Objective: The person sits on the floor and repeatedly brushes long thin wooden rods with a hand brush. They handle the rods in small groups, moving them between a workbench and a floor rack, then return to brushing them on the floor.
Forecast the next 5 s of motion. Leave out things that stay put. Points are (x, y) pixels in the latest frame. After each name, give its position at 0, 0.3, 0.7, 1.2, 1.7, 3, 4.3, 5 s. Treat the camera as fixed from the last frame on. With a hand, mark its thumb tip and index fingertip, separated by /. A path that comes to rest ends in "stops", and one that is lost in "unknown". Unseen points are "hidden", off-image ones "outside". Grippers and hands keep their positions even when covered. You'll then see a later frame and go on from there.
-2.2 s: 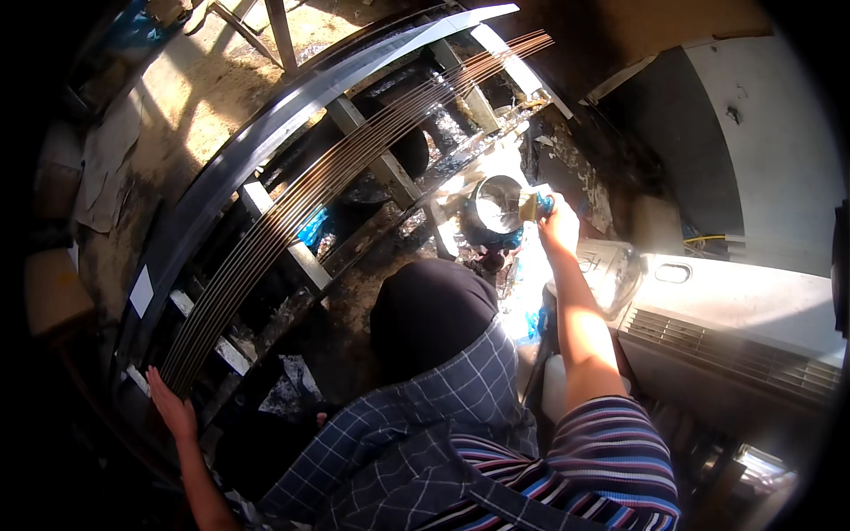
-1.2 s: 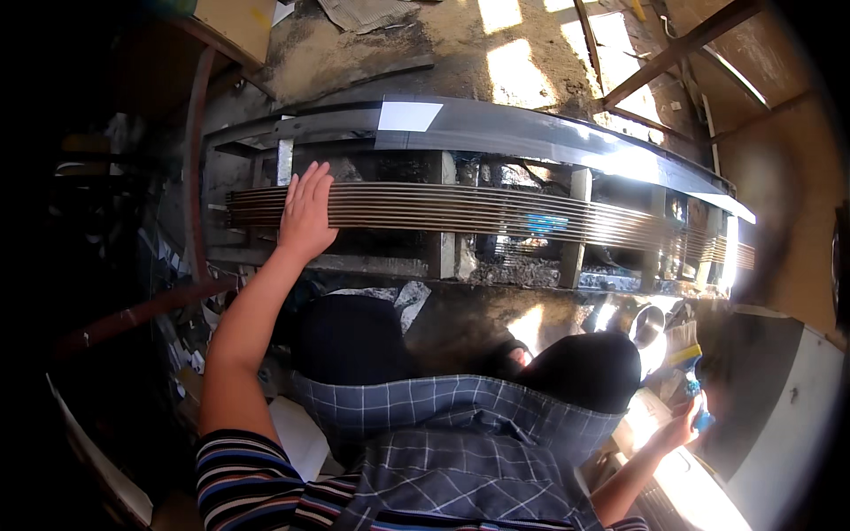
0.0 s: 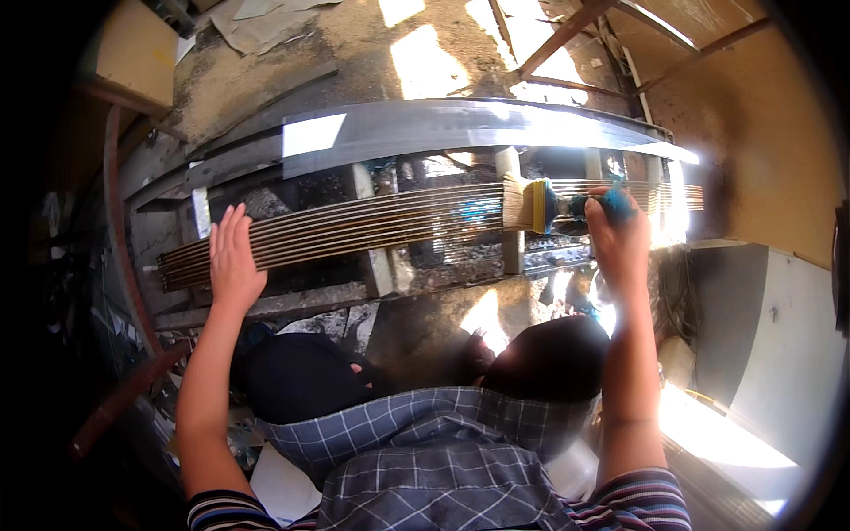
paintbrush with blue handle and yellow band: (563, 206) (647, 200) (699, 198) (722, 225) (450, 213) (699, 196) (318, 212) (642, 191)
bundle of long thin brown rods: (428, 216) (458, 208) (496, 200) (474, 206) (387, 214) (477, 201) (379, 208) (465, 203)
left hand: (253, 252)/(248, 218) (243, 248)/(236, 221) (227, 252)/(217, 226) (231, 262)/(222, 215) (256, 248)/(245, 215) (230, 243)/(224, 211) (258, 237)/(246, 201) (241, 233)/(232, 203)
right hand: (594, 202)/(595, 197) (672, 198)/(672, 194) (714, 197)/(714, 195) (725, 234)/(730, 233) (501, 221)/(500, 204) (711, 195)/(712, 193) (334, 201)/(348, 192) (666, 186)/(662, 187)

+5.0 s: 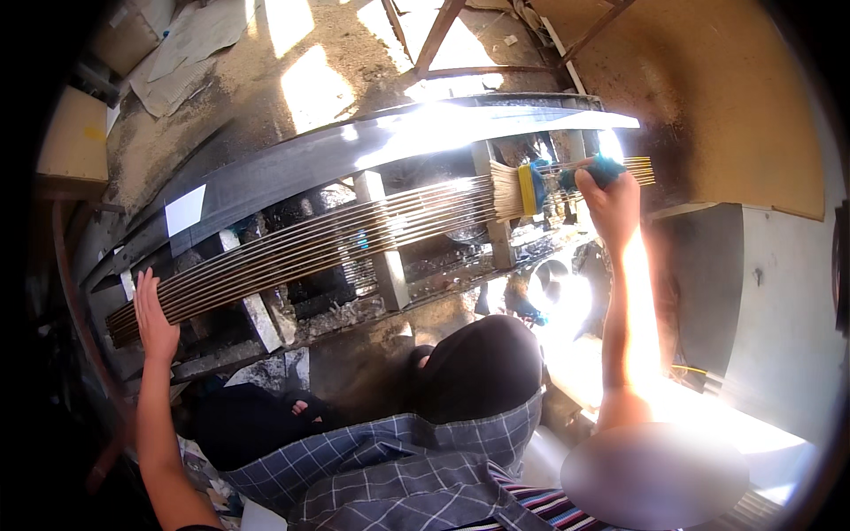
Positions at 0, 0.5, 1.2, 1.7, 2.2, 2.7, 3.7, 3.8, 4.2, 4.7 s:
paintbrush with blue handle and yellow band: (554, 182) (660, 171) (551, 291) (584, 310) (247, 294) (391, 231) (677, 182) (679, 204) (479, 286) (245, 304)
bundle of long thin brown rods: (372, 228) (393, 218) (394, 196) (307, 238) (277, 269) (310, 258) (393, 223) (379, 234) (297, 266) (299, 276)
left hand: (169, 300)/(155, 277) (162, 299)/(147, 278) (161, 306)/(148, 270) (178, 300)/(160, 269) (188, 309)/(172, 284) (185, 311)/(169, 285) (165, 324)/(153, 295) (174, 315)/(157, 279) (180, 306)/(174, 304) (189, 327)/(186, 316)
right hand: (584, 170)/(581, 171) (676, 161)/(677, 161) (563, 302)/(569, 294) (599, 323)/(600, 318) (266, 289)/(272, 275) (418, 212)/(425, 211) (679, 189)/(687, 182) (685, 218)/(692, 215) (530, 324)/(536, 299) (262, 301)/(269, 289)

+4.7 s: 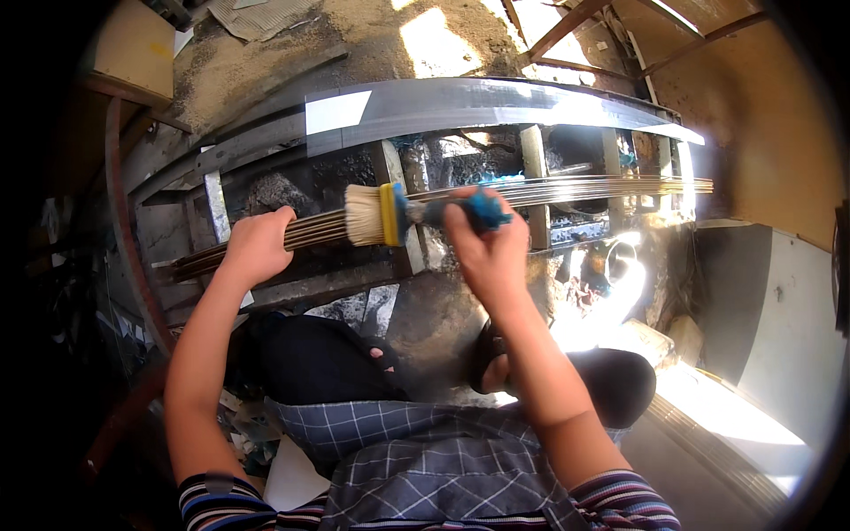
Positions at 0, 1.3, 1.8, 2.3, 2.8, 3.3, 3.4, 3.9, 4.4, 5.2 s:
paintbrush with blue handle and yellow band: (422, 212) (643, 196) (708, 194) (723, 234) (507, 247) (595, 202) (631, 203) (402, 217) (602, 217) (659, 194)
bundle of long thin brown rods: (438, 207) (482, 198) (490, 189) (486, 189) (431, 212) (444, 202) (442, 201) (437, 205) (426, 210) (471, 193)
left hand: (287, 246)/(286, 233) (269, 245)/(268, 229) (232, 243)/(232, 226) (252, 248)/(250, 230) (300, 264)/(284, 264) (292, 226)/(290, 216) (294, 228)/(293, 220) (293, 237)/(293, 226) (292, 259)/(293, 259) (290, 227)/(289, 209)
right hand: (451, 210)/(456, 201) (670, 199)/(667, 196) (723, 198)/(722, 198) (728, 248)/(729, 248) (554, 260)/(555, 241) (631, 202)/(627, 199) (663, 206)/(658, 206) (435, 218)/(443, 203) (640, 223)/(636, 216) (685, 200)/(683, 198)

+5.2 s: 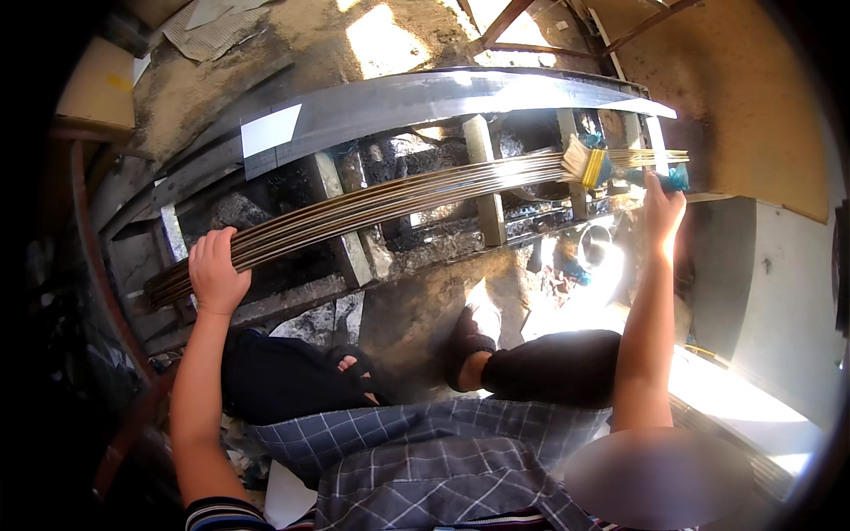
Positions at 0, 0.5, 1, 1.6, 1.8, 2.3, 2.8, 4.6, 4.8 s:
paintbrush with blue handle and yellow band: (622, 171) (363, 229) (586, 170) (679, 163) (701, 184) (570, 193) (515, 174) (475, 162) (633, 157)
bundle of long thin brown rods: (414, 194) (382, 204) (435, 190) (462, 180) (465, 175) (431, 184) (432, 184) (432, 175) (435, 167)
left hand: (240, 252)/(235, 234) (246, 267)/(254, 254) (230, 252)/(224, 245) (206, 263)/(203, 246) (201, 262)/(199, 249) (227, 265)/(210, 215) (238, 250)/(212, 197) (225, 244)/(217, 194) (225, 241)/(215, 196)
right hand: (651, 176)/(649, 174) (399, 218)/(399, 210) (618, 168)/(614, 166) (697, 166)/(697, 168) (705, 181)/(708, 184) (606, 207)/(603, 194) (549, 168)/(549, 166) (519, 154)/(516, 157) (659, 162)/(655, 166)

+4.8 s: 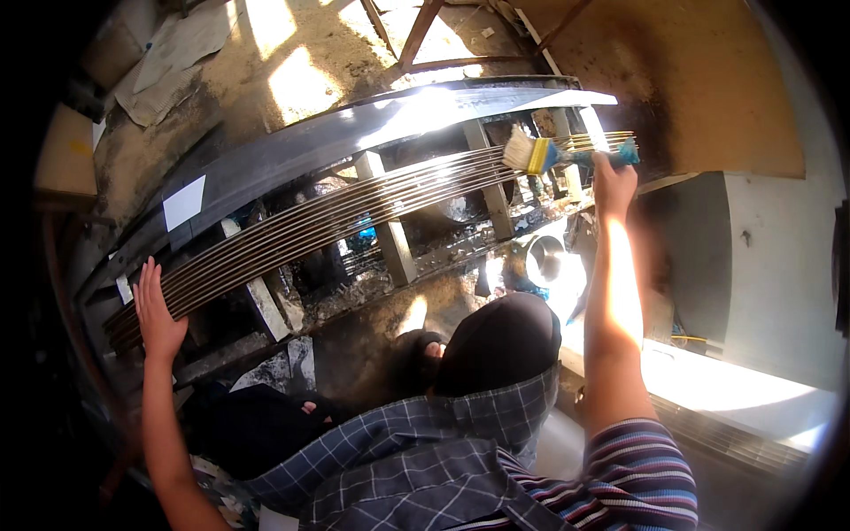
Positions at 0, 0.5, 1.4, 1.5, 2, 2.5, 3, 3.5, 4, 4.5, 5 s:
paintbrush with blue handle and yellow band: (568, 155) (585, 270) hidden hidden hidden hidden hidden hidden hidden hidden hidden
bundle of long thin brown rods: (359, 206) (362, 195) (585, 321) (638, 414) hidden hidden hidden hidden hidden hidden hidden
left hand: (173, 303)/(157, 263) (174, 296)/(162, 268) outside outside unknown
right hand: (598, 155)/(595, 160) (614, 277)/(611, 283) outside outside outside outside unknown

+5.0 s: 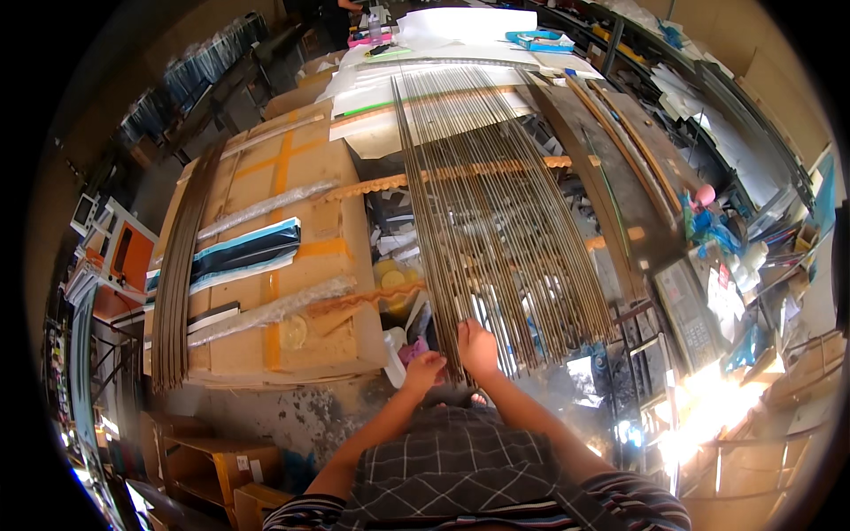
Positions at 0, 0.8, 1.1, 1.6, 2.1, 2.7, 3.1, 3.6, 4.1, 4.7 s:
right hand: (462, 325)/(466, 330) (449, 337)/(460, 330) (447, 330)/(455, 323) (435, 326)/(442, 326) (440, 339)/(447, 338) (440, 317)/(447, 316) (439, 326)/(446, 325) (438, 331)/(445, 334) (463, 343)/(468, 343) (463, 347)/(471, 348)

